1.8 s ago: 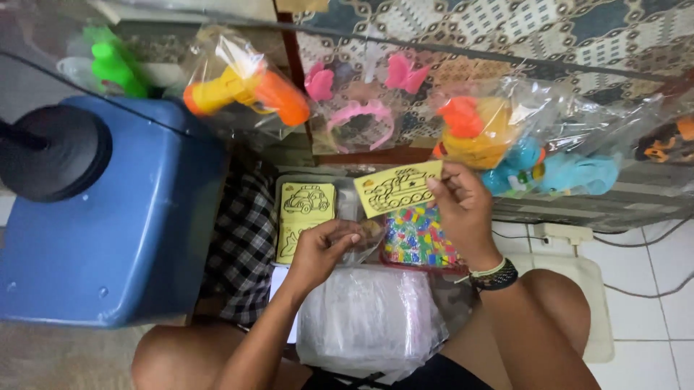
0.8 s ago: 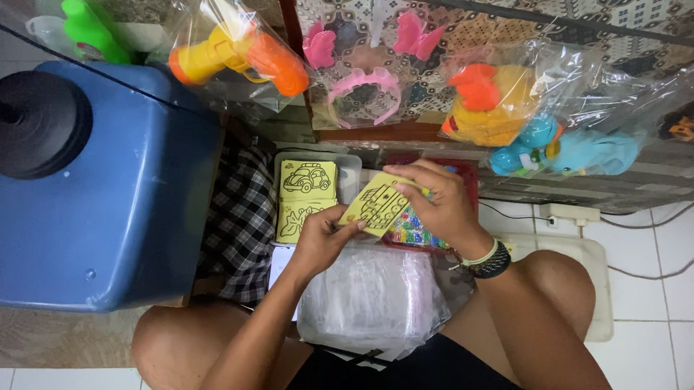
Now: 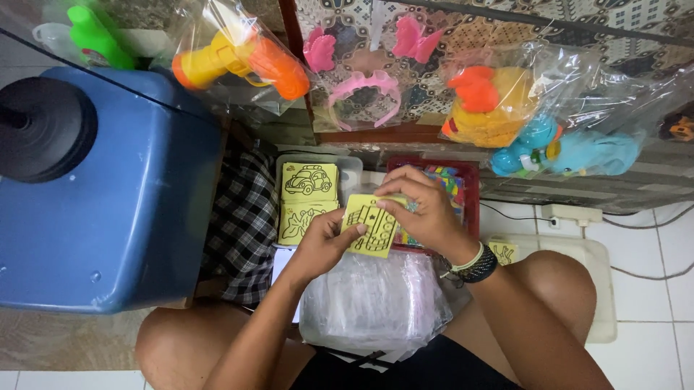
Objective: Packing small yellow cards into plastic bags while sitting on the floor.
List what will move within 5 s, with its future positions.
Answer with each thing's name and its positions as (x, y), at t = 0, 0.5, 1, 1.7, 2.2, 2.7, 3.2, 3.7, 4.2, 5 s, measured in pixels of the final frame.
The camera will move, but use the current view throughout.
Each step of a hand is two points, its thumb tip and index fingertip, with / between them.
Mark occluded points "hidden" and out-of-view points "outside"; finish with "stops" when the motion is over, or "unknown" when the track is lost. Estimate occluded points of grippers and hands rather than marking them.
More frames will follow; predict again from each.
yellow card with tank drawing: (371, 225) (356, 245) (344, 221) (330, 214) (331, 217) (336, 220) (338, 217) (359, 233) (371, 230) (373, 221)
small clear plastic bag: (371, 223) (357, 239) (346, 213) (331, 205) (331, 208) (336, 211) (338, 208) (360, 226) (374, 223) (377, 213)
thin wooden stick: hidden hidden hidden hidden hidden hidden (403, 190) (388, 187) (390, 198) hidden
left hand: (365, 230)/(367, 231) (358, 224)/(364, 214) (340, 218)/(342, 207) (328, 209)/(324, 213) (333, 208)/(328, 214) (335, 212)/(333, 212) (335, 211)/(336, 206) (354, 232)/(357, 224) (367, 229)/(371, 220) (373, 222)/(375, 216)
right hand: (379, 203)/(376, 196) (363, 228)/(363, 220) (389, 190)/(382, 190) (376, 232)/(373, 222) (381, 228)/(378, 226) (382, 219)/(381, 218) (413, 183)/(408, 181) (405, 179)/(403, 177) (404, 186)/(402, 185) (383, 191)/(383, 186)

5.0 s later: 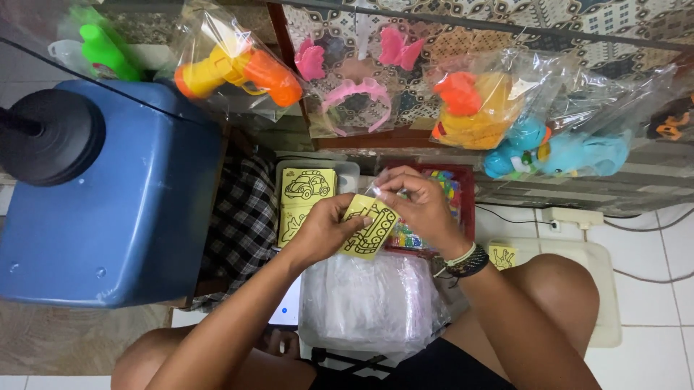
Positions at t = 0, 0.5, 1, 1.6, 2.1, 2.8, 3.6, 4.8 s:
yellow card with tank drawing: (368, 225) (365, 229) (363, 229) (364, 226) (336, 215) (344, 218) (363, 225) (360, 221)
small clear plastic bag: (371, 218) (368, 218) (366, 218) (366, 216) (337, 203) (344, 208) (366, 217) (362, 211)
small multicolored packet: hidden hidden hidden hidden hidden (413, 210) (403, 191) (369, 223)
left hand: (367, 226)/(370, 220) (366, 224)/(366, 220) (366, 224)/(367, 218) (363, 222)/(365, 218) (337, 204)/(334, 202) (342, 212)/(341, 206) (356, 225)/(361, 216) (357, 223)/(362, 208)
right hand: (376, 195)/(376, 191) (373, 204)/(366, 195) (377, 197)/(368, 195) (382, 190)/(379, 188) (410, 198)/(410, 195) (425, 217)/(421, 212) (411, 180)/(411, 177) (382, 206)/(380, 183)

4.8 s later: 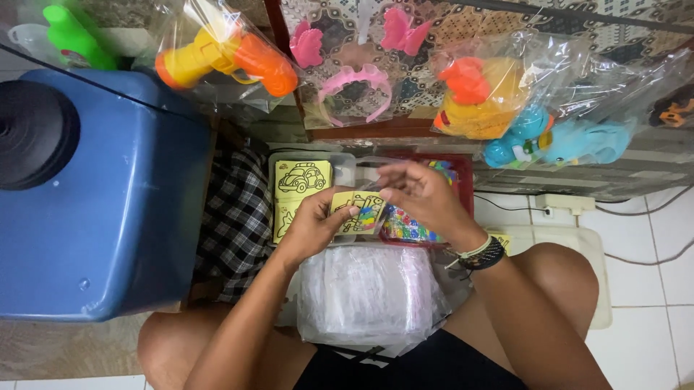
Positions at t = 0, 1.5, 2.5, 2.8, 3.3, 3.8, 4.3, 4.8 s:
yellow card with tank drawing: (359, 212) (359, 215) (351, 205) (355, 207) (351, 198) (351, 193) (368, 188) (485, 164)
small clear plastic bag: (361, 203) (360, 203) (351, 203) (355, 207) (351, 198) (351, 193) (368, 188) (485, 164)
small multicolored packet: (368, 214) (364, 223) (356, 210) (362, 213) (360, 204) (360, 199) (380, 193) (497, 176)
left hand: (355, 215)/(360, 199) (341, 202)/(357, 196) (329, 193)/(333, 190) (336, 193)/(332, 192) (329, 190)/(323, 193) (328, 187)/(322, 191) (338, 199)/(334, 195) (366, 268)/(366, 262)
right hand: (382, 197)/(379, 173) (391, 171)/(382, 186) (370, 192)/(372, 189) (377, 188)/(376, 185) (370, 191)/(374, 186) (371, 187)/(375, 182) (387, 179)/(393, 175) (521, 159)/(528, 154)

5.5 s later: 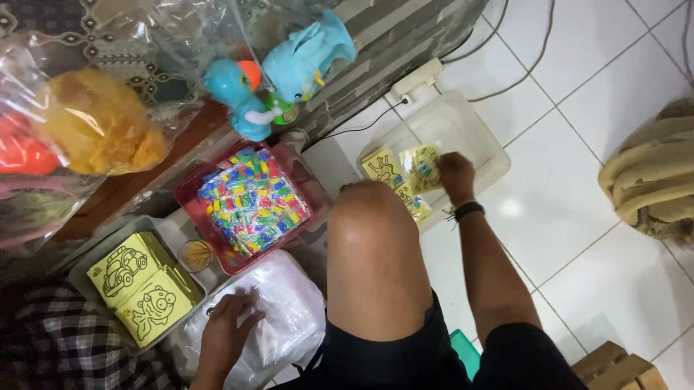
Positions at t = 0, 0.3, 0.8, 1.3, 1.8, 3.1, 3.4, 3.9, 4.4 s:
yellow card with tank drawing: (423, 168) (393, 173) (384, 162) stops
small clear plastic bag: (423, 168) (393, 173) (384, 162) stops
small clear plastic bag: hidden hidden hidden hidden (143, 330) (113, 302) (49, 339) (32, 351) (32, 350)
left hand: (262, 317)/(252, 302) (253, 320)/(251, 306) (253, 330)/(247, 294) (234, 339)/(240, 330) (130, 367)/(122, 339) (78, 340)/(74, 330) (64, 344)/(55, 335) (47, 352)/(42, 344) (46, 353)/(40, 343)
right hand: (438, 161)/(439, 161) (414, 170)/(415, 168) (394, 156)/(392, 149) (183, 273)/(170, 247) (161, 326)/(146, 275) (156, 268)/(140, 259) (182, 307)/(163, 281) (184, 282)/(172, 273) (162, 302)/(159, 294)

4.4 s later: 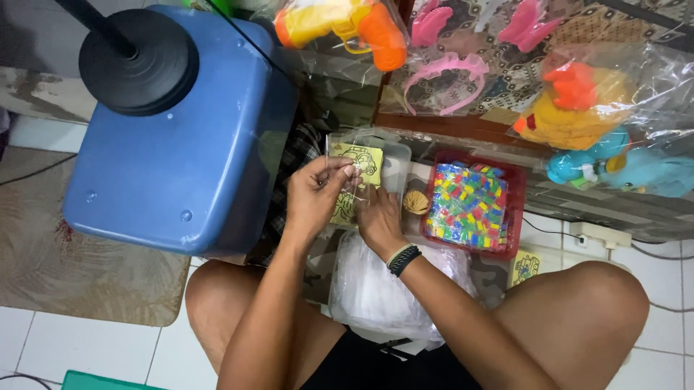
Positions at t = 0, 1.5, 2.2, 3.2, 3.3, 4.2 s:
small clear plastic bag: (349, 160) (373, 187) (421, 224) (420, 228) (419, 230) (424, 222)
yellow card with fish drawing: (346, 207) (447, 169) (444, 190) (453, 189) (447, 197) (431, 210)
left hand: (354, 170)/(356, 162) (367, 179)/(369, 172) (416, 230)/(418, 226) stops
right hand: (363, 203)/(363, 196) (473, 174)/(473, 162) (473, 178)/(477, 176) (474, 172)/(473, 165) (463, 179)/(463, 173) (458, 183)/(434, 171)

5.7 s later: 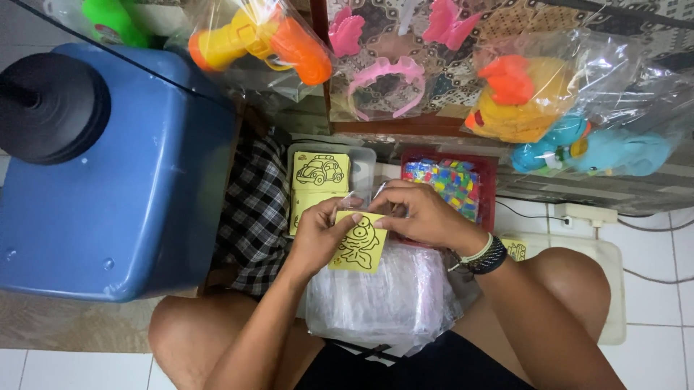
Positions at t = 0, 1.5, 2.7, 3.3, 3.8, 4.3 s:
small clear plastic bag: (359, 233) (368, 234) (334, 194) (335, 198) (323, 187) (332, 193)
yellow card with fish drawing: (358, 241) (367, 245) (335, 206) (335, 209) (324, 200) (331, 206)
left hand: (361, 221)/(364, 208) (362, 245)/(368, 237) (336, 200)/(330, 201) (335, 203)/(331, 200) (324, 192)/(318, 195) (329, 198)/(325, 200)
right hand: (376, 226)/(372, 212) (373, 200)/(369, 207) (430, 214)/(438, 190) (432, 197)/(428, 188) (435, 185)/(432, 168) (381, 217)/(382, 209)

